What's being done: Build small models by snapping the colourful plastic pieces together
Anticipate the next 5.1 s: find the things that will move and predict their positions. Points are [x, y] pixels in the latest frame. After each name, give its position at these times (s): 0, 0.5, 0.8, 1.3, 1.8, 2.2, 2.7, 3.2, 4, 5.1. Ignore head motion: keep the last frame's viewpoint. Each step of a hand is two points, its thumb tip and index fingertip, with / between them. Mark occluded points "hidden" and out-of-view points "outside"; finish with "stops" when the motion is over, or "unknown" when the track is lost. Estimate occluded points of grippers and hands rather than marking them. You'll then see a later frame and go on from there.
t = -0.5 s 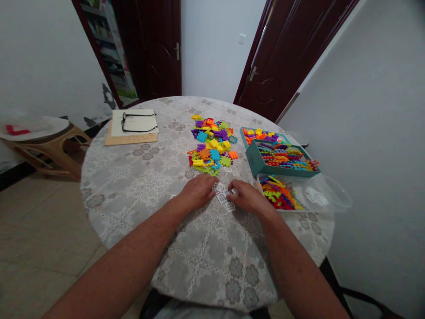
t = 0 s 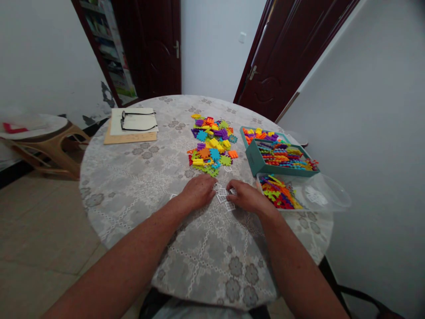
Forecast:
bunch of small white window pieces: [230, 191] [227, 189] [221, 189] [221, 187] [219, 186] [221, 183] [219, 182] [227, 182] [221, 185] [330, 173]
left hand: [214, 192]/[216, 185] [213, 191]/[218, 182] [214, 192]/[220, 181] [213, 194]/[226, 179] [211, 187]/[219, 183] [209, 182]/[215, 176] [216, 179]/[218, 177] [213, 191]/[215, 182] [210, 191]/[213, 187] [180, 200]/[176, 194]
right hand: [230, 198]/[227, 191] [226, 198]/[225, 191] [221, 194]/[217, 186] [221, 190]/[218, 187] [220, 193]/[219, 188] [222, 190]/[224, 188] [218, 183]/[218, 181] [226, 176]/[227, 179] [220, 190]/[215, 186] [331, 175]/[328, 176]

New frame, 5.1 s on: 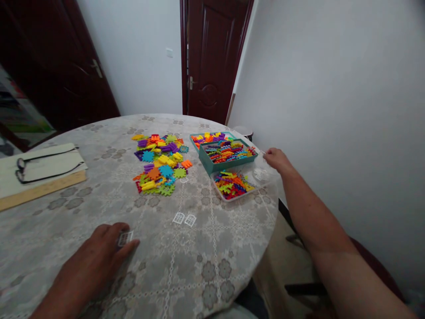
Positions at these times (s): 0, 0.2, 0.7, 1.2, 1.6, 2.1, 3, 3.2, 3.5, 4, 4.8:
small white window piece: [126, 237] [130, 240] [139, 236] [173, 224] [175, 221] [179, 205] [194, 212] [203, 201] [252, 161] hidden hidden
small white window piece: [179, 218] [179, 218] [179, 218] [179, 218] [183, 221] [182, 205] [193, 213] [202, 202] [252, 161] hidden hidden
small white window piece: [190, 220] [190, 220] [189, 221] [193, 221] [200, 219] [189, 210] [193, 213] [201, 202] [252, 161] hidden hidden
left hand: [134, 240]/[129, 234] [137, 238]/[137, 234] [142, 240]/[148, 230] [173, 231]/[180, 217] [174, 229]/[182, 216] [182, 211]/[178, 212] [191, 208]/[183, 213] [178, 199]/[172, 207] [173, 197]/[168, 205] [170, 196]/[165, 206] [147, 152]/[138, 142]
right hand: [264, 157]/[263, 157] [268, 156]/[265, 157] [193, 222]/[191, 217] [196, 223]/[190, 221] [201, 223]/[199, 218] [189, 209]/[187, 209] [183, 201]/[183, 207] [195, 193]/[194, 197] [251, 155]/[249, 152] [261, 157]/[256, 152] [172, 235]/[162, 225]

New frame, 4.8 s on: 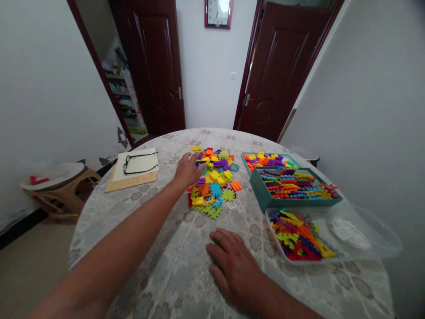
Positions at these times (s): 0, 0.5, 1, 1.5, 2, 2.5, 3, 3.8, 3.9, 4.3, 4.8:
pile of colourful plastic pieces: [212, 180] [211, 182] [211, 184] [215, 190] [224, 197] [227, 207] [228, 204] [224, 201] stops
stack of blue and orange toothed frames: hidden hidden hidden hidden hidden hidden hidden [241, 222] [241, 221] [227, 235] [215, 222]
left hand: [205, 165]/[199, 154] [213, 148]/[206, 142] [218, 155]/[212, 155] [218, 172]/[210, 169] [224, 190]/[215, 186] [214, 217]/[213, 203] [218, 249]/[209, 214] [200, 229]/[208, 218] [201, 225]/[207, 217] [220, 233]/[222, 228] [208, 224]/[207, 219]
right hand: [215, 271]/[206, 251] [209, 268]/[206, 248] [212, 255]/[207, 239] [217, 257]/[208, 236] [229, 239]/[231, 238] [233, 235]/[231, 228] [239, 237]/[233, 232] [248, 219]/[244, 218] [249, 217]/[245, 216] [237, 230]/[233, 225] [233, 244]/[230, 242]

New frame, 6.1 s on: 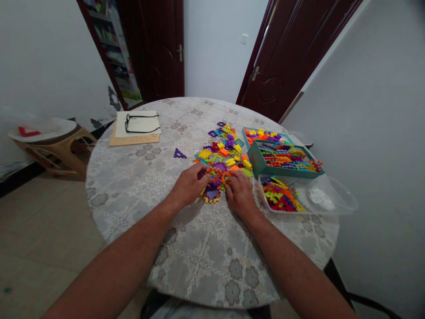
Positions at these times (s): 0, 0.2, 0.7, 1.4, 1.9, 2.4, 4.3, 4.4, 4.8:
stack of blue and orange toothed frames: [214, 177] [212, 177] [223, 182] [298, 147] [306, 147] hidden hidden hidden hidden
stack of green and blue toothed tiles: hidden hidden hidden [233, 184] [233, 184] [233, 184] [237, 176] [235, 178] [222, 184]
left hand: [208, 177]/[211, 174] [211, 177]/[214, 175] [217, 182]/[222, 176] [197, 163]/[197, 162] [195, 163]/[194, 163] [197, 165]/[198, 167] [214, 191]/[215, 190] [213, 185]/[215, 185] [214, 181]/[220, 178]
right hand: [228, 185]/[225, 181] [235, 180]/[233, 176] [232, 184]/[227, 182] [299, 150]/[297, 146] [312, 149]/[308, 144] [252, 181]/[246, 175] [245, 179]/[242, 166] unknown

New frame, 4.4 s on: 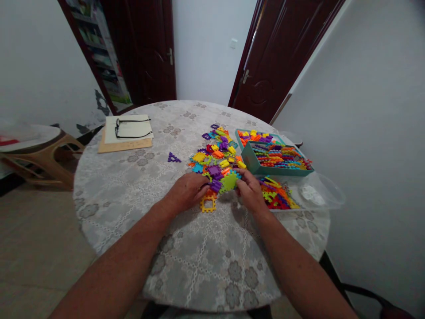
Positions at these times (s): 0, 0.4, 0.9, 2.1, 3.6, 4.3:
stack of green and blue toothed tiles: [230, 180] [218, 187] [199, 166] [215, 188] [299, 157] [301, 157]
left hand: [209, 188]/[211, 188] [210, 184]/[216, 181] [199, 172]/[196, 168] [213, 191]/[219, 178] [183, 165]/[184, 163] [201, 184]/[202, 171]

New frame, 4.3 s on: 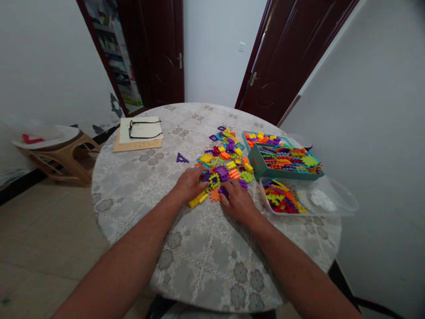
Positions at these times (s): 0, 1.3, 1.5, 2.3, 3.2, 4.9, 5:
yellow ridged blocks: [198, 199] [203, 193] [201, 196] [221, 186] [236, 183] hidden hidden
purple ridged blocks: [224, 190] [236, 186] [232, 186] [230, 193] hidden hidden hidden
left hand: [208, 184]/[209, 172] [203, 194]/[199, 185] [201, 204]/[200, 193] [219, 192]/[221, 180] [234, 199]/[238, 184] [215, 177]/[220, 173] [215, 176]/[219, 174]
right hand: [223, 195]/[221, 188] [235, 188]/[233, 180] [232, 190]/[229, 180] [233, 184]/[227, 184] [229, 187]/[228, 183] unknown

